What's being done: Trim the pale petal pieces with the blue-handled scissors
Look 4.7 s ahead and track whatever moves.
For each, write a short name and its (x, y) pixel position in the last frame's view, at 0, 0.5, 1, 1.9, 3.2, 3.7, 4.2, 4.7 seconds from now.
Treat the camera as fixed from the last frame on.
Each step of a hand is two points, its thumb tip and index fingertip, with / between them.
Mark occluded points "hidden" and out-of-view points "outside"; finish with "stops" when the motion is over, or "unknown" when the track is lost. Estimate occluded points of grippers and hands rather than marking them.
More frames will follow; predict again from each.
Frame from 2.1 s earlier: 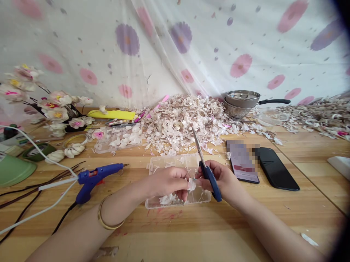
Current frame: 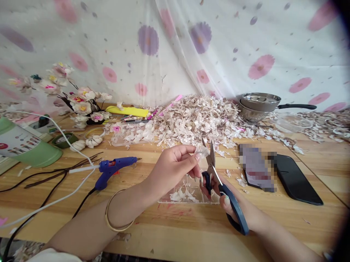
blue-handled scissors: (215, 175) (214, 175) (213, 174) (239, 170) (221, 173) (215, 181) (214, 179) (213, 178)
pale petal piece: (201, 154) (201, 154) (200, 153) (213, 186) (203, 156) stops
left hand: (204, 156)/(201, 154) (203, 157)/(200, 154) (200, 155)/(199, 159) (218, 190)/(210, 192) (203, 156)/(202, 170) (204, 157)/(205, 168) stops
right hand: (219, 197)/(207, 190) (217, 194)/(205, 191) (215, 191)/(207, 191) (215, 180)/(217, 178) (219, 189)/(209, 189) (213, 201)/(199, 190) (211, 194)/(201, 192) (208, 191)/(203, 199)

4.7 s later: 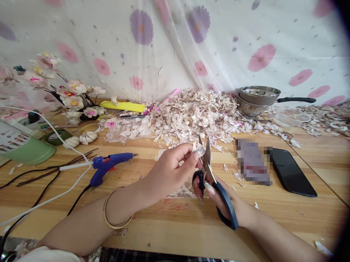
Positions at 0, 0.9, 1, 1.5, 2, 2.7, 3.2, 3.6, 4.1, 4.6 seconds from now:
blue-handled scissors: (209, 173) (209, 172) (209, 172) (208, 170) (208, 171) (208, 173) (208, 174) (208, 174) (218, 165) (216, 166)
pale petal piece: (200, 150) (198, 149) (198, 149) (195, 148) (194, 148) (189, 146) (187, 146) (186, 146) (202, 192) (200, 183)
left hand: (200, 154)/(200, 164) (199, 152)/(198, 164) (198, 152)/(197, 164) (196, 152)/(194, 164) (195, 151)/(192, 164) (190, 148)/(186, 162) (188, 149)/(184, 159) (186, 149)/(182, 160) (201, 196)/(195, 205) (201, 191)/(197, 193)
right hand: (205, 186)/(200, 194) (203, 185)/(200, 190) (203, 185)/(201, 189) (203, 183)/(204, 189) (201, 182)/(205, 189) (200, 184)/(209, 190) (200, 185)/(210, 191) (199, 185)/(211, 191) (206, 178)/(213, 180) (202, 179)/(210, 177)

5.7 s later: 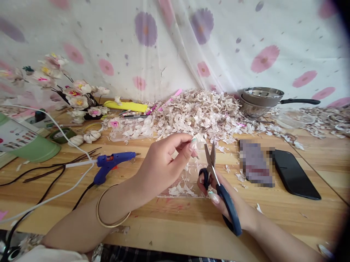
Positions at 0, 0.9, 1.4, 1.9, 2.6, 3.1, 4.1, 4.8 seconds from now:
blue-handled scissors: (213, 175) (211, 172) (211, 172) (211, 172) (211, 172) (212, 173) (213, 173) (236, 157)
pale petal piece: (195, 145) (203, 150) (201, 147) (198, 147) (195, 146) (193, 146) (189, 145) (210, 165)
left hand: (194, 146)/(195, 146) (199, 156)/(202, 159) (198, 150)/(199, 158) (194, 148)/(196, 156) (191, 146)/(193, 154) (190, 145)/(188, 157) (189, 144)/(183, 156) (208, 168)/(206, 181)
right hand: (211, 196)/(203, 187) (207, 187)/(203, 185) (210, 188)/(208, 187) (208, 188)/(209, 187) (206, 186)/(211, 187) (205, 185)/(212, 187) (206, 189)/(217, 188) (213, 171)/(218, 168)

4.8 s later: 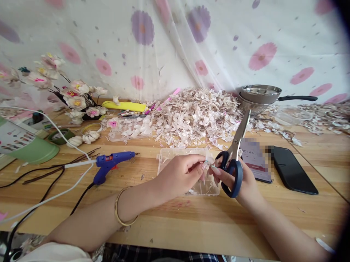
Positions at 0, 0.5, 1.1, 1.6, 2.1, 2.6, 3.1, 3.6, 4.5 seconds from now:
blue-handled scissors: (234, 154) (237, 151) (237, 149) (229, 152) (217, 158) (218, 159) (221, 157) (215, 166) (212, 188)
pale petal piece: (209, 162) (205, 157) (206, 154) (208, 165) (208, 172) (213, 177) (212, 165) (217, 173) (215, 177)
left hand: (206, 165)/(204, 178) (204, 157)/(207, 173) (200, 158)/(205, 159) (209, 165)/(205, 174) (205, 172)/(197, 181) (215, 176)/(205, 185) (211, 167)/(203, 173) (213, 176)/(219, 173) (214, 181)/(214, 174)
right hand: (211, 168)/(217, 165) (216, 162)/(224, 162) (213, 159)/(226, 157) (207, 168)/(219, 161) (204, 176)/(209, 168) (209, 179)/(211, 175) (209, 176)/(212, 171) (219, 177)/(218, 196) (215, 180)/(210, 203)

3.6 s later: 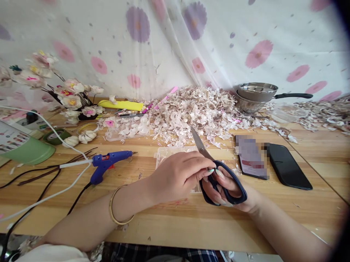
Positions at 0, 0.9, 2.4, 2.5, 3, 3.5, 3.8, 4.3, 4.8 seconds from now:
blue-handled scissors: (211, 163) (208, 186) (217, 162) (213, 164) (218, 161) (233, 160) (208, 163) (219, 155) (211, 158)
pale petal piece: (213, 170) (212, 175) hidden hidden (213, 188) (208, 179) (209, 179) (210, 179) (208, 166)
left hand: (209, 173)/(215, 171) (210, 178)/(210, 171) (212, 184)/(198, 192) (211, 189)/(197, 195) (212, 189)/(201, 199) (208, 178)/(202, 176) (197, 187)/(196, 191) (206, 175)/(204, 183) (208, 167)/(206, 174)
right hand: (215, 174)/(214, 193) (211, 177)/(207, 200) (204, 183)/(213, 174) (203, 187)/(211, 177) (206, 184)/(214, 172) (209, 175)/(223, 167) (198, 180)/(207, 170) (202, 175)/(213, 165) (208, 169)/(212, 180)

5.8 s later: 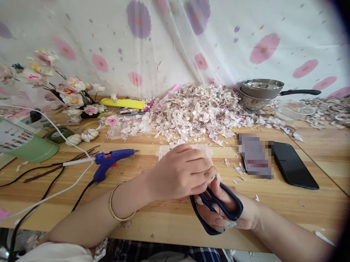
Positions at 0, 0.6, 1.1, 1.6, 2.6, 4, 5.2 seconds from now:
blue-handled scissors: (209, 198) (219, 193) (218, 165) (232, 150) (236, 148) (253, 149) (250, 149)
pale petal piece: (217, 177) (213, 186) (202, 154) (208, 151) (207, 181) (218, 166) (209, 157)
left hand: (214, 179)/(213, 173) (210, 185)/(211, 182) (201, 156)/(207, 161) (203, 155)/(209, 158) (205, 184)/(208, 181) (210, 170)/(214, 169) (208, 161)/(208, 167)
right hand: (214, 177)/(200, 207) (214, 185)/(211, 199) (216, 183)/(214, 185) (225, 156)/(235, 176) (228, 155)/(238, 176) (220, 164)/(230, 159) (236, 166)/(228, 165)

